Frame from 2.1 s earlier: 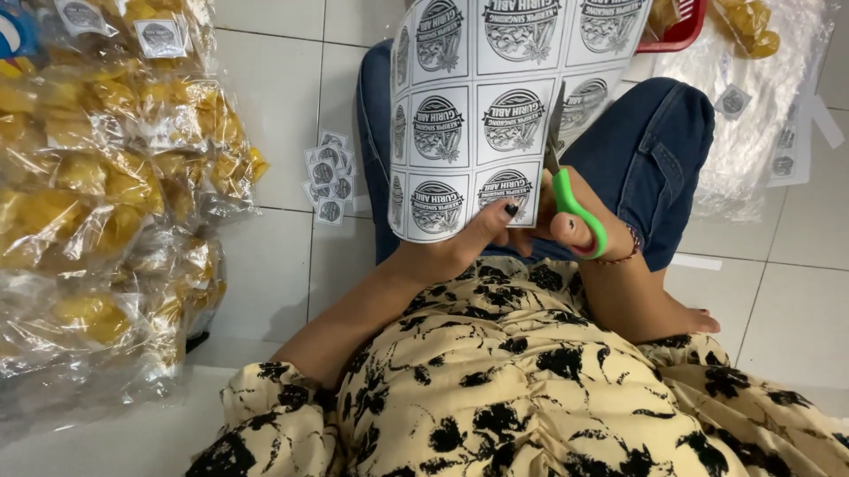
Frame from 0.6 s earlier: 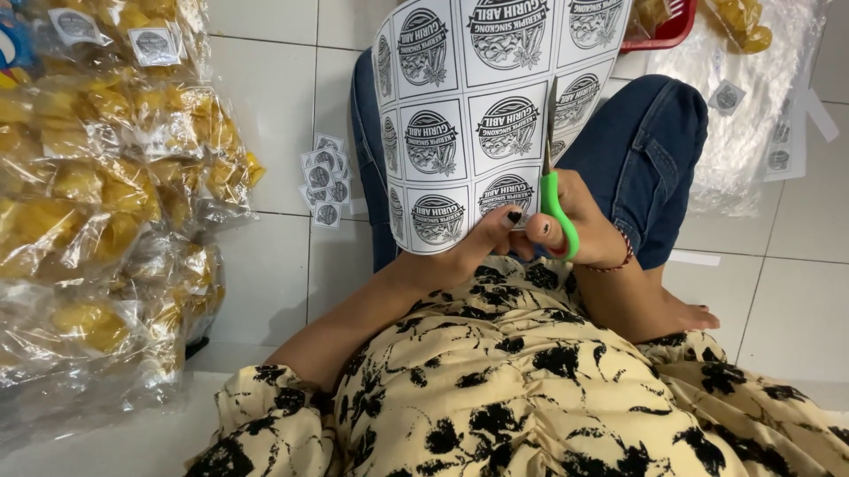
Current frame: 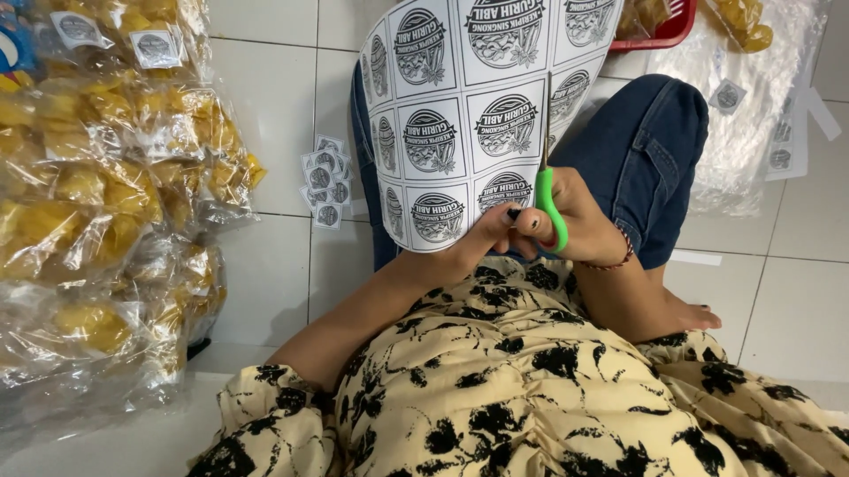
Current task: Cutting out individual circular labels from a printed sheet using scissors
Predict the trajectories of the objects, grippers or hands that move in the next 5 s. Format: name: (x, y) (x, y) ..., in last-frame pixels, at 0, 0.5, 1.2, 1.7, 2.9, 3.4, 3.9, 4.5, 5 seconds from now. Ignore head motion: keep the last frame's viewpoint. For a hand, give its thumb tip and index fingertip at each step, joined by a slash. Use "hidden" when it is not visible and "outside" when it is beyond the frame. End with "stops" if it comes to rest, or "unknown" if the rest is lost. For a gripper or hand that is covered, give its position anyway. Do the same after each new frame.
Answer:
green-handled scissors: (545, 175) (561, 152) (555, 149) (550, 146) (572, 130) (574, 124) (588, 119) (586, 127) (599, 145)
printed label sheet: (472, 111) (477, 122) (473, 124) (474, 122) (466, 140) (470, 142) (476, 150) (492, 145) (497, 141)
left hand: (512, 216)/(531, 225) (514, 223)/(523, 235) (494, 212)/(528, 188) (485, 214)/(525, 224) (512, 231)/(526, 224) (490, 247)/(527, 225) (510, 232)/(527, 222) (515, 241)/(520, 210) (422, 243)/(403, 246)
right hand: (521, 216)/(542, 246) (539, 183)/(557, 199) (526, 185)/(560, 201) (528, 190)/(548, 215) (537, 158)/(571, 186) (550, 155)/(545, 187) (569, 164)/(521, 131) (534, 184)/(530, 159) (549, 208)/(525, 149)

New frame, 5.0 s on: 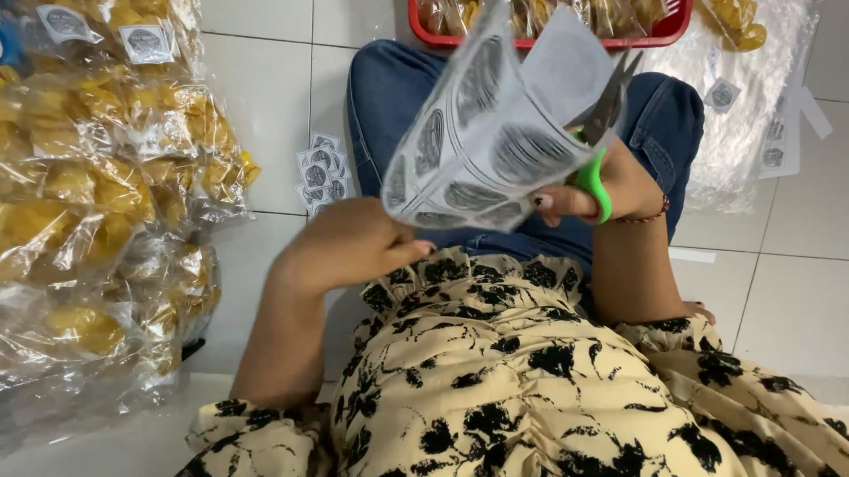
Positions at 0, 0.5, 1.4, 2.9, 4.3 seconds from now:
green-handled scissors: (596, 143) (528, 190) (503, 197) (531, 121) (539, 123)
printed label sheet: (494, 139) (464, 191) (455, 217) (429, 157) (414, 230)
printed label strip: hidden hidden hidden (359, 77) (378, 117)
left hand: (419, 242)/(399, 245) (484, 182)/(466, 69) (455, 166)/(459, 164) (340, 92)/(324, 80) (397, 144)/(410, 136)
right hand: (546, 206)/(521, 147) (503, 234)/(525, 238) (494, 246)/(518, 245) (504, 139)/(514, 123) (523, 165)/(470, 141)

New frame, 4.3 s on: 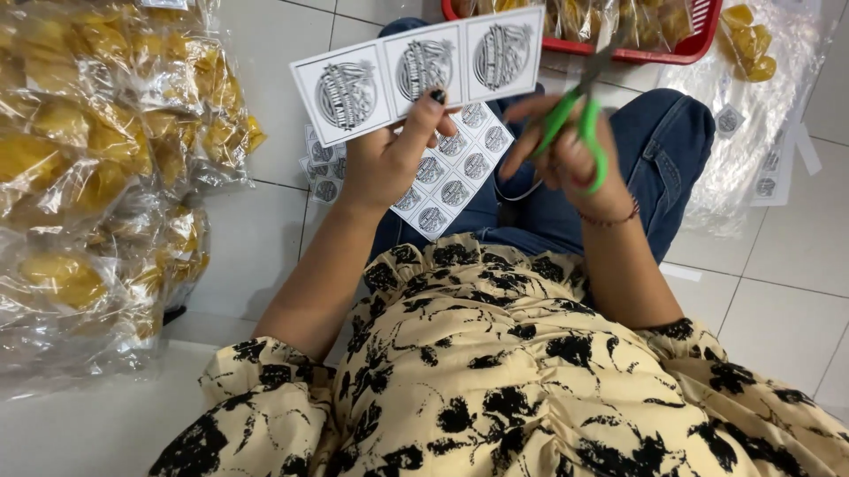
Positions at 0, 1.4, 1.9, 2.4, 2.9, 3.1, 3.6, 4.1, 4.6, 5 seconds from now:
green-handled scissors: (584, 101) (506, 164) (505, 155) (504, 159) (521, 157) (522, 155) (524, 150) (528, 145) (541, 172) (530, 193)
printed label strip: (419, 74) (464, 95) (463, 85) (458, 89) (477, 112) (478, 112) (450, 132) (452, 131) (466, 139) (499, 149)
square label with round logo: hidden hidden hidden hidden hidden hidden (564, 84) (556, 73) (566, 108) (571, 119)
left hand: (436, 105)/(447, 101) (472, 131)/(486, 121) (483, 124)/(482, 127) (483, 129)/(478, 104) (485, 128)/(499, 154) (479, 137)/(490, 121) (484, 138)/(500, 128) (486, 153)/(496, 144) (373, 86)/(369, 42) (494, 179)/(570, 73)
right hand: (566, 140)/(506, 115) (491, 212)/(474, 186) (482, 195)/(472, 196) (476, 200)/(472, 205) (506, 200)/(473, 184) (503, 201)/(480, 191) (507, 195)/(486, 186) (502, 191)/(495, 195) (522, 218)/(523, 237) (529, 245)/(512, 234)

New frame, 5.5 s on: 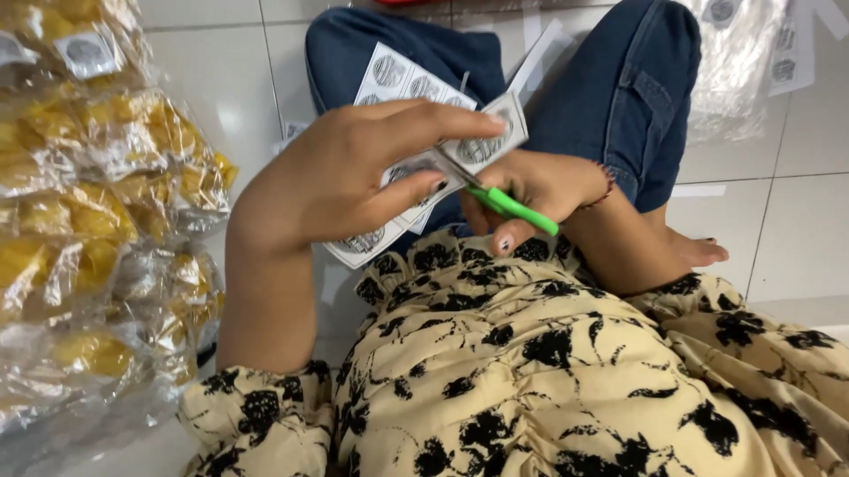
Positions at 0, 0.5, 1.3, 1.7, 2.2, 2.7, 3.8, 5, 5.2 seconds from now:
green-handled scissors: (488, 195) (479, 176) (492, 126) (497, 92) (551, 52) (485, 85) (572, 68) (451, 187) (452, 187)
printed label strip: (395, 205) (382, 186) (376, 160) (414, 130) (462, 80) (421, 146) (408, 106) (397, 125) (398, 124)
square label with round logo: (488, 135) (439, 133) (426, 64) (348, 49) (292, 143) hidden hidden hidden hidden
left hand: (433, 182)/(491, 123) (406, 160)/(434, 124) (405, 117)/(401, 63) (352, 93)/(326, 49) (292, 161)/(283, 144) (324, 119)/(355, 98) (380, 131)/(383, 110) (397, 140)/(381, 103) (401, 143)/(370, 89)
right hand: (502, 255)/(487, 238) (486, 242)/(474, 223) (458, 182)/(460, 170) (437, 143)/(452, 123) (488, 89)/(497, 67) (444, 139)/(440, 115) (498, 108)/(509, 79) (440, 248)/(424, 217) (444, 245)/(425, 216)

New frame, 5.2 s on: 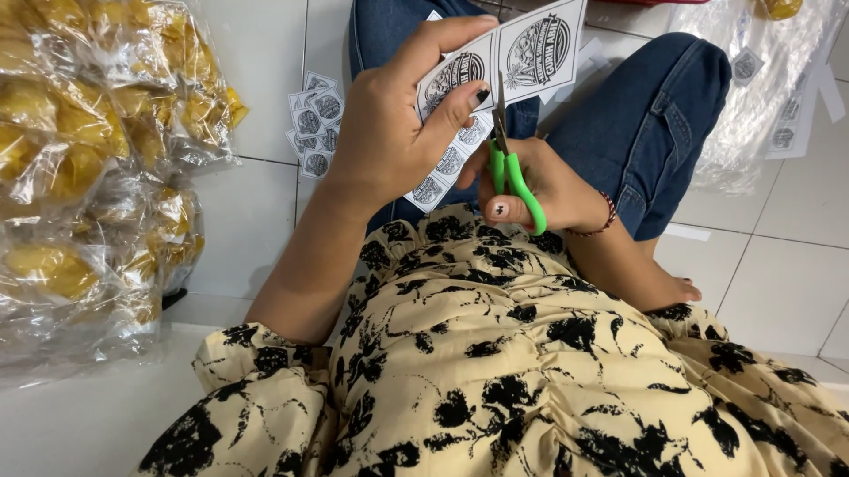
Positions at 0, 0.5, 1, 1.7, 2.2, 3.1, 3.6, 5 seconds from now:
green-handled scissors: (505, 159) (502, 154) (500, 152) (512, 151) (520, 151) (492, 165) (493, 149) (581, 81)
printed label sheet: (446, 162) (446, 162) (446, 162) (446, 162) (446, 162) (446, 162) (446, 162) (404, 123)
printed label strip: (491, 74) (486, 68) (482, 69) (486, 92) (485, 110) (470, 106) (266, 101) (276, 116)
square label with round logo: hidden hidden hidden (551, 69) (556, 71) (521, 74) (289, 44) (314, 98)
left hand: (481, 97)/(482, 28) (478, 92)/(481, 17) (463, 67)/(454, 1) (479, 95)/(483, 51) (487, 103)/(496, 64) (494, 84)/(491, 82) (274, 48)/(271, 47) (394, 113)/(392, 104)
right hand: (490, 212)/(465, 187) (482, 208)/(478, 196) (477, 207)/(481, 204) (489, 206)/(482, 198) (493, 201)/(485, 193) (467, 212)/(469, 204) (473, 198)/(474, 187) (528, 99)/(541, 103)

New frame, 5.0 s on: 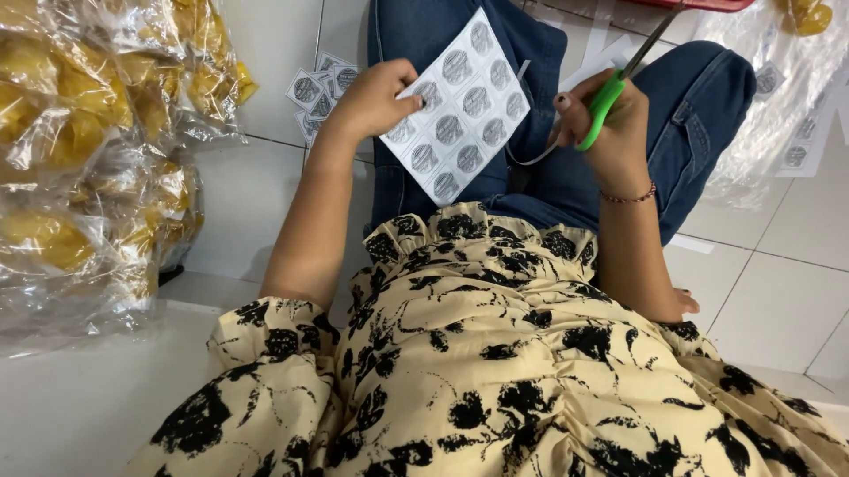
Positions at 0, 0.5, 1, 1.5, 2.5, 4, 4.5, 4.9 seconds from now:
green-handled scissors: (614, 85) (555, 108) (494, 165) (506, 160) (513, 158) (521, 151) (533, 138) (529, 134)
printed label sheet: (454, 109) (433, 45) hidden hidden (529, 26) (558, 39) stops
left hand: (415, 102)/(413, 93) (393, 66)/(379, 40) (386, 13)/outside (432, 34)/outside (445, 11)/outside (465, 37)/outside (483, 55)/outside (481, 58)/outside
right hand: (559, 99)/(571, 104) (520, 128)/(526, 118) (482, 203)/(470, 188) (496, 216)/(463, 183) (491, 216)/(480, 195) (487, 199)/(492, 196) (506, 190)/(487, 180) (494, 186)/(493, 194)

